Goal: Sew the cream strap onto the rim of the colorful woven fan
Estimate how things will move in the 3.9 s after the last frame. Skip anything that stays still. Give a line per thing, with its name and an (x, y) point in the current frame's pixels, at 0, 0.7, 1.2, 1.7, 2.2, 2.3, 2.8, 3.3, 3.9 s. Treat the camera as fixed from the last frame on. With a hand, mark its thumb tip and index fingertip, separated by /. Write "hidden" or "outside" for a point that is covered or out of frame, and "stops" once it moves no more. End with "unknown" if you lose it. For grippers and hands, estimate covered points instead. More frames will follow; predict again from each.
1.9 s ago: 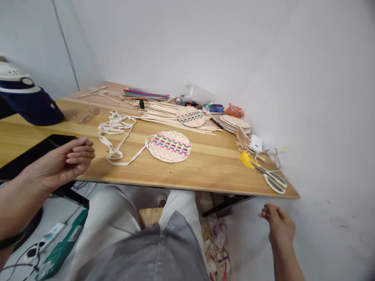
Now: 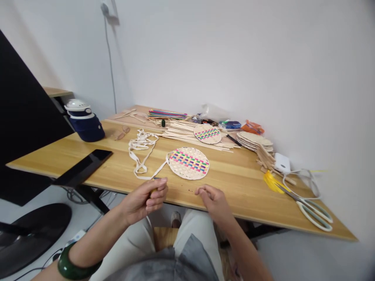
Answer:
yellow thread spool: hidden hidden hidden hidden hidden hidden hidden (126, 172) (139, 189)
length of thin yellow thread: hidden hidden hidden (128, 154) (96, 161) (101, 163) hidden hidden (151, 186)
left hand: (168, 179)/(157, 191) (144, 171)/(134, 176) (137, 170)/(130, 171) (123, 162)/(117, 164) unknown
right hand: (199, 189)/(195, 196) (247, 175)/(243, 180) (266, 145)/(258, 149) (264, 124)/(254, 127) (261, 134)/(253, 138) (260, 136)/(253, 140) (253, 153)/(250, 158) (245, 154)/(238, 152) (153, 200)/(146, 212)

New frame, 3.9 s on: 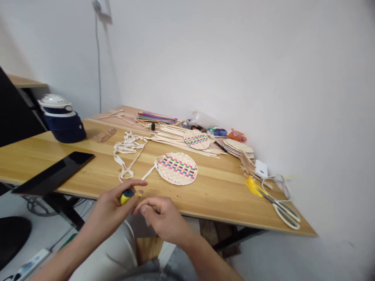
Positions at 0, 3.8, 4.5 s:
yellow thread spool: (126, 196) (114, 194) (111, 199)
white-handled scissors: (279, 208) (152, 210) (134, 206)
length of thin yellow thread: (139, 193) (121, 180) (118, 185)
left hand: (145, 194)/(147, 185) (126, 178)/(118, 170) (123, 184)/(112, 175)
right hand: (142, 208)/(133, 221) (152, 219)/(145, 222) (131, 206)/(128, 214)

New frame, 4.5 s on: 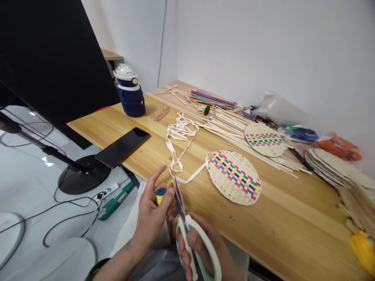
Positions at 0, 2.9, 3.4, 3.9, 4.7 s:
yellow thread spool: (161, 195) (193, 108) stops
white-handled scissors: (187, 230) hidden outside outside outside
left hand: (175, 187)/(164, 167) (225, 155)/(231, 164) (220, 194)/(209, 203) (215, 190)/(209, 196) (189, 166)/(194, 180)

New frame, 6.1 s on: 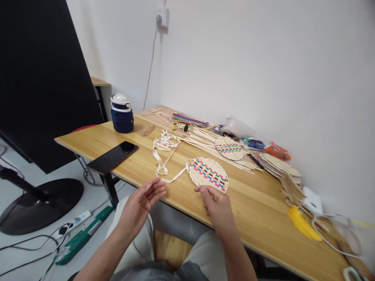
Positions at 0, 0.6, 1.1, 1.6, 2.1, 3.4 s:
length of thin yellow thread: (179, 187) (184, 220) (183, 219) (196, 220) (190, 229) hidden
left hand: (153, 185)/(161, 182) (184, 207)/(188, 208) (178, 203)/(183, 204) (183, 214)/(189, 211) (191, 227)/(197, 220) (149, 155)/(151, 154)
right hand: (199, 188)/(193, 193) (182, 228)/(174, 237) (190, 232)/(183, 237) (211, 223)/(207, 210) (191, 225)/(184, 232) (209, 167)/(205, 169)

